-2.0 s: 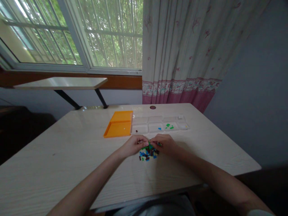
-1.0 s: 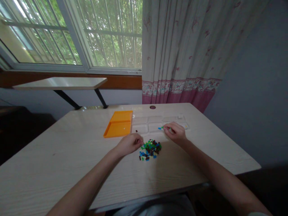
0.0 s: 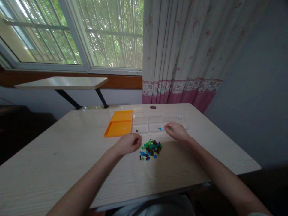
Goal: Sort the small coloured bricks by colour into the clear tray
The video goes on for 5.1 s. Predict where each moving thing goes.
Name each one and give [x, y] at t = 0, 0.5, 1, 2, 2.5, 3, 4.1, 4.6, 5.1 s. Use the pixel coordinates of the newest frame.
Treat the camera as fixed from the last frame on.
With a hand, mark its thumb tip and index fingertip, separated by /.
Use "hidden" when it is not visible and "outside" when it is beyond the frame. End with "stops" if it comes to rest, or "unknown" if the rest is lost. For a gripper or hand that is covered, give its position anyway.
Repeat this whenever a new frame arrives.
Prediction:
small blue brick: hidden hidden [149, 142] [163, 125] [162, 128] [162, 128] hidden hidden hidden
small blue brick: hidden hidden hidden hidden hidden [148, 139] [160, 128] [163, 123] [161, 125]
left hand: [140, 143]/[139, 144] [141, 142]/[142, 143] [147, 142]/[148, 144] [143, 146]/[146, 146] [144, 145]/[146, 146] [148, 140]/[148, 140] [139, 144]/[141, 144] [139, 147]/[143, 148] [138, 147]/[141, 149]
right hand: [167, 128]/[165, 129] [156, 140]/[155, 140] [152, 144]/[151, 143] [166, 127]/[164, 126] [166, 124]/[165, 124] [154, 139]/[153, 139] [162, 131]/[161, 131] [165, 125]/[164, 125] [163, 127]/[162, 127]

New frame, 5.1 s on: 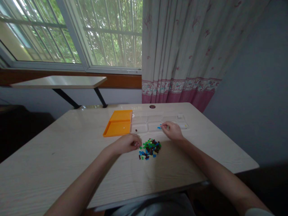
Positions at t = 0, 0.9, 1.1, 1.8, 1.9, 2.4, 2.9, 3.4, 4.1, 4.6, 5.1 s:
bright green brick: hidden [148, 142] [156, 130] [171, 121] [172, 120] hidden hidden hidden hidden hidden hidden
small white brick: hidden hidden hidden hidden hidden hidden hidden [149, 140] [143, 132] hidden hidden
left hand: [137, 147]/[140, 148] [143, 144]/[145, 143] [139, 147]/[140, 148] [136, 148]/[138, 150] [136, 148]/[138, 150] [136, 148]/[138, 150] [141, 145]/[143, 146] [150, 141]/[149, 141] [142, 133]/[142, 133] [122, 125]/[123, 125] [124, 128]/[124, 128]
right hand: [162, 126]/[162, 127] [151, 142]/[150, 141] [159, 132]/[157, 131] [172, 122]/[171, 121] [174, 121]/[173, 121] [169, 125]/[167, 124] [155, 139]/[153, 139] [152, 142]/[151, 141] [164, 142]/[162, 142] [163, 146]/[159, 145] [163, 146]/[160, 144]

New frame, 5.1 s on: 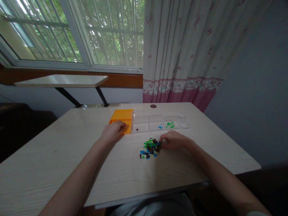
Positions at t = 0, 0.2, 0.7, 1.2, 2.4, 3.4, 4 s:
long green brick: hidden hidden [149, 139] [155, 131] hidden hidden hidden
green brick: hidden hidden hidden hidden [147, 138] [161, 128] [173, 119]
left hand: [125, 127]/[125, 127] [136, 132]/[137, 132] [148, 141]/[148, 139] [145, 142]/[146, 142] [145, 139]/[146, 138] [135, 149]/[138, 151] [137, 151]/[139, 152]
right hand: [164, 145]/[161, 143] [161, 142]/[158, 141] [151, 142]/[151, 141] [157, 133]/[156, 131] [160, 133]/[159, 131] [163, 129]/[162, 128] [174, 121]/[174, 119]

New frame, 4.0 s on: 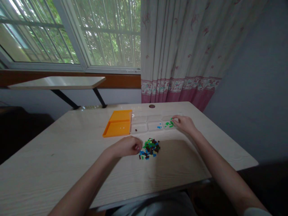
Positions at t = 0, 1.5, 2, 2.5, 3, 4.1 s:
white brick: hidden [146, 134] [127, 122] hidden hidden hidden
small brown brick: hidden hidden hidden hidden [150, 140] [139, 126]
left hand: [136, 152]/[138, 153] [144, 135]/[144, 136] [126, 124]/[126, 124] [122, 128]/[123, 127] [149, 143]/[150, 142] [136, 129]/[137, 128]
right hand: [173, 120]/[172, 119] [161, 140]/[160, 140] [161, 141]/[158, 141] [159, 140]/[158, 140] [153, 142]/[151, 142] [158, 143]/[156, 142]

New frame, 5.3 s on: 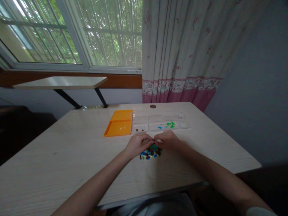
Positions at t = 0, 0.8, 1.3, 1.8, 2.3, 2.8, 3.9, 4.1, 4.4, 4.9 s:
dark brown brick: [153, 140] [140, 126] [139, 122] [139, 126] stops
long brown brick: hidden hidden hidden [152, 140] [146, 132] [144, 128] [145, 126] stops
dark brown brick: hidden hidden hidden hidden hidden hidden [152, 138] [152, 138] [151, 138] [144, 129]
left hand: [152, 142]/[152, 141] [138, 129]/[140, 126] [138, 126]/[138, 123] [148, 140]/[149, 138] [143, 135]/[145, 132] [140, 131]/[141, 129] [150, 141]/[151, 139] [150, 140]/[151, 139] [149, 139]/[150, 138] [141, 132]/[142, 130]
right hand: [155, 141]/[155, 140] [156, 152]/[151, 151] [154, 149]/[151, 146] [155, 141]/[155, 138] [155, 144]/[154, 143] [156, 148]/[154, 148] [154, 137]/[153, 139] [153, 138]/[153, 139] [153, 137]/[153, 139] [158, 140]/[155, 140]

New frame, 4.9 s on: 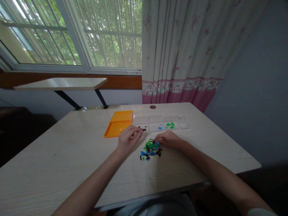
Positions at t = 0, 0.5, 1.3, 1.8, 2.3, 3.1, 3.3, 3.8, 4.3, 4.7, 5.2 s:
small brown brick: hidden hidden [153, 139] [145, 130] [143, 128] hidden hidden hidden hidden hidden hidden
bright blue brick: hidden hidden hidden hidden hidden [154, 141] [152, 138] [152, 138] [162, 126] [161, 122] [158, 124]
left hand: [141, 133]/[142, 131] [140, 129]/[141, 128] [150, 141]/[151, 140] [143, 133]/[144, 132] [141, 130]/[142, 129] [151, 142]/[153, 140] [150, 140]/[151, 138] [149, 140]/[150, 138] [143, 149]/[144, 148] [143, 148]/[144, 148] [149, 138]/[148, 140]
right hand: [158, 141]/[155, 141] [157, 141]/[157, 140] [154, 139]/[154, 140] [159, 147]/[161, 144] [159, 145]/[160, 145] [155, 139]/[156, 142] [155, 139]/[154, 138] [154, 139]/[153, 137] [163, 128]/[163, 125] [163, 124]/[163, 122] [152, 140]/[152, 135]

